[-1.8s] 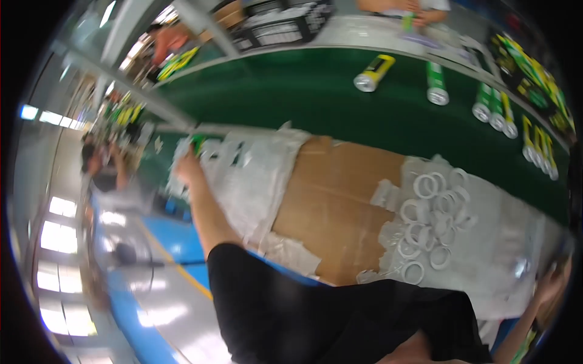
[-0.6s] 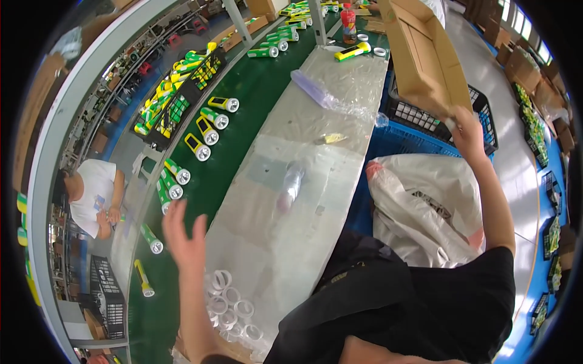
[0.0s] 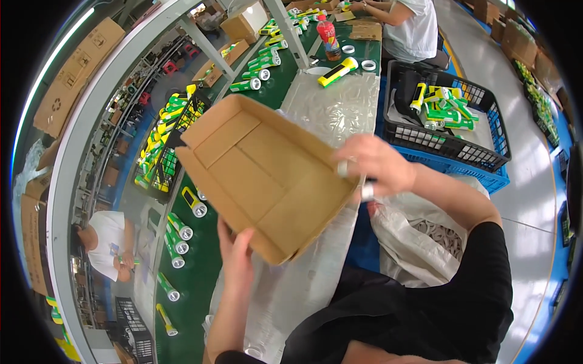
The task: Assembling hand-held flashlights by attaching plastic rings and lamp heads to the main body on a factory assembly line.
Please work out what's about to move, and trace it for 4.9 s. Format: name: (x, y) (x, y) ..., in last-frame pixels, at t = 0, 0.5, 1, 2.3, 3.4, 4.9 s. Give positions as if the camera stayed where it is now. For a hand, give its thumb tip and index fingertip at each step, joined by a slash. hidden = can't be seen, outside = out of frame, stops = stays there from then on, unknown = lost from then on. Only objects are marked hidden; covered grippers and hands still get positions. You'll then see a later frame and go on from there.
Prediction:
shallow cardboard box: (266, 175) (230, 188) (314, 98) (324, 157) stops
yellow and green flashlight: (337, 72) (342, 67) (406, 100) (298, 324) (274, 316) (374, 270)
white plastic ring: hidden hidden hidden (283, 301) (274, 310) (274, 312)
left hand: (248, 229)/(232, 208) (203, 236)/(192, 218) (295, 125)/(278, 113) (295, 317)/(284, 289) (255, 303)/(274, 293) (250, 308)/(265, 294)
right hand: (354, 198)/(345, 173) (317, 77)/(330, 63) (409, 123)/(423, 89) (323, 327)/(313, 316) (295, 302)/(267, 305) (390, 273)/(394, 263)

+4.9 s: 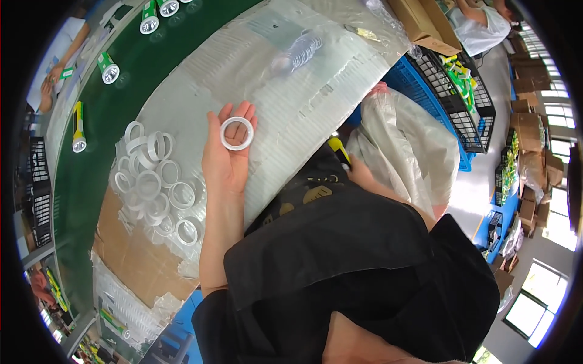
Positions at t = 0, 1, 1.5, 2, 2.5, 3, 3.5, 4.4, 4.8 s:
yellow and green flashlight: (339, 151) (342, 164) (283, 166) (313, 190) (303, 133) (292, 123) (285, 138) (269, 133) (251, 93)
white plastic ring: (237, 133) (223, 141) (223, 141) (223, 141) (229, 129) (186, 123) (186, 123) (186, 123) (194, 107)
left hand: (208, 114)/(233, 106) (279, 88)/(313, 73) (292, 172)/(281, 122) (339, 191)/(333, 113) (248, 138)/(236, 109) (237, 136)/(221, 109) (255, 129)/(257, 85) (246, 130)/(248, 90) (200, 114)/(188, 97)
right hand: (352, 162)/(357, 156) (345, 195)/(312, 153) (292, 189)/(260, 144) (294, 160)/(266, 130) (315, 87)/(272, 90) (299, 80)/(261, 83) (283, 107)/(246, 98) (246, 131)/(229, 114) (239, 88)/(224, 72)

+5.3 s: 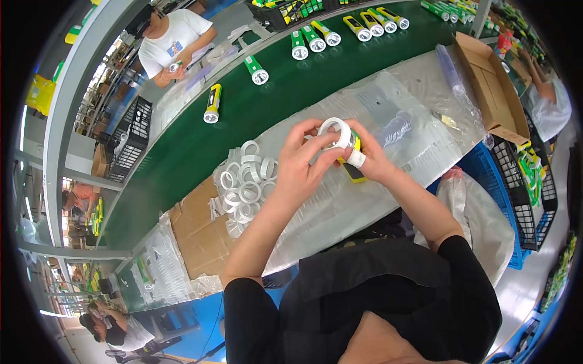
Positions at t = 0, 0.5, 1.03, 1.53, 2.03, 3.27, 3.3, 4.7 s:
yellow and green flashlight: (349, 155) (359, 155) (370, 156) (369, 154) (365, 153) (299, 55) stops
white plastic ring: (334, 134) (357, 133) (376, 134) (376, 127) (369, 120) (301, 66) stops
left hand: (339, 151)/(336, 137) (356, 165)/(356, 134) (379, 157)/(374, 134) (381, 151)/(375, 131) (373, 150)/(364, 127) (299, 51)/(292, 45) (299, 45)/(292, 38) outside
right hand: (339, 150)/(333, 128) (366, 148)/(362, 115) (398, 138)/(379, 127) (376, 135)/(382, 115) (358, 143)/(372, 115) (354, 32)/(354, 20) (353, 30)/(353, 19) outside

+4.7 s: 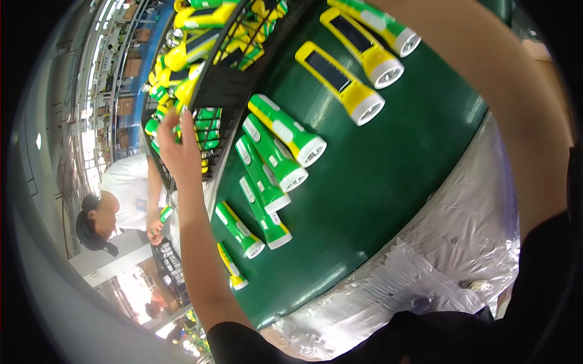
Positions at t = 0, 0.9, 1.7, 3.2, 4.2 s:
yellow and green flashlight with loose reflector: hidden outside (168, 38) (183, 22) (184, 16)
bunch of yellow and green flashlights: hidden (185, 61) (182, 68) (170, 68) (172, 65)
left hand: (186, 114)/(178, 113) (159, 88)/(143, 86) (171, 61)/(188, 66) (169, 53)/(178, 45) (177, 50)/(180, 44)
right hand: outside outside (191, 50)/(198, 13) (195, 47)/(192, 18) (202, 47)/(189, 24)

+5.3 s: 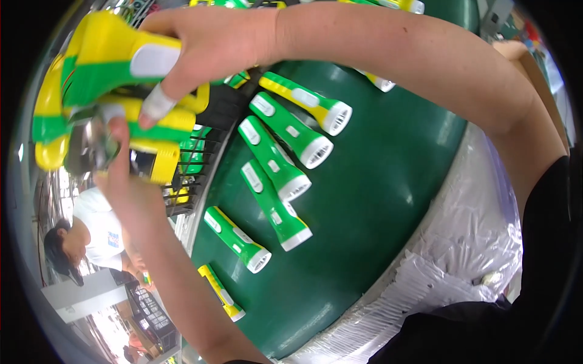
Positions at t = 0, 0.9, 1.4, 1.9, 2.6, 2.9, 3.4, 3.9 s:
yellow and green flashlight with loose reflector: (132, 62) (302, 314) (365, 346) outside outside outside outside outside
bunch of yellow and green flashlights: (114, 132) (292, 344) (337, 360) outside stops
black pouch with strap and cable: hidden hidden hidden hidden (387, 323) (395, 309) (403, 304) (404, 329)
left hand: (119, 135)/(110, 121) (265, 336)/(279, 307) outside/(331, 349) outside (400, 329)/(402, 326) (396, 302)/(390, 300) (401, 293)/(401, 291) (389, 310)/(391, 305)
right hand: (157, 125)/(152, 61) (304, 362)/(305, 303) outside/(350, 342) outside/(391, 363) outside outside outside outside

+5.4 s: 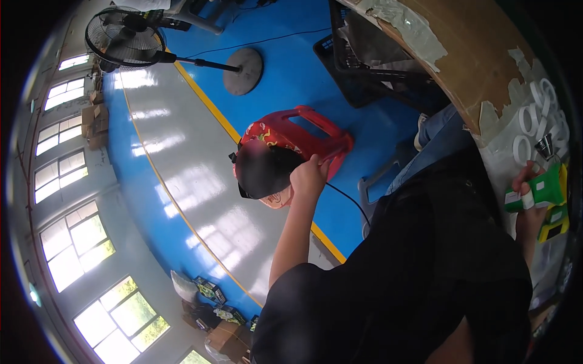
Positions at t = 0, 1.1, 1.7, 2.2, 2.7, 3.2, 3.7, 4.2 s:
yellow and green flashlight with loose reflector: (537, 191) (529, 246) (527, 276) (512, 296) (511, 301) (518, 295) (526, 280) (552, 273)
red plastic stool: (291, 153) (337, 133) hidden hidden hidden hidden hidden (520, 236)
left hand: (330, 163)/(320, 164) (397, 137)/(399, 126) (541, 228)/(552, 219) (531, 300)/(525, 294) (540, 254)/(550, 247) (540, 259)/(550, 257) (541, 267)/(544, 271) unknown
right hand: (523, 184)/(528, 161) (531, 244)/(536, 220) (525, 279)/(539, 261) (514, 282)/(526, 270) (520, 304)/(526, 287) (527, 297)/(533, 278) (538, 267)/(542, 251) unknown

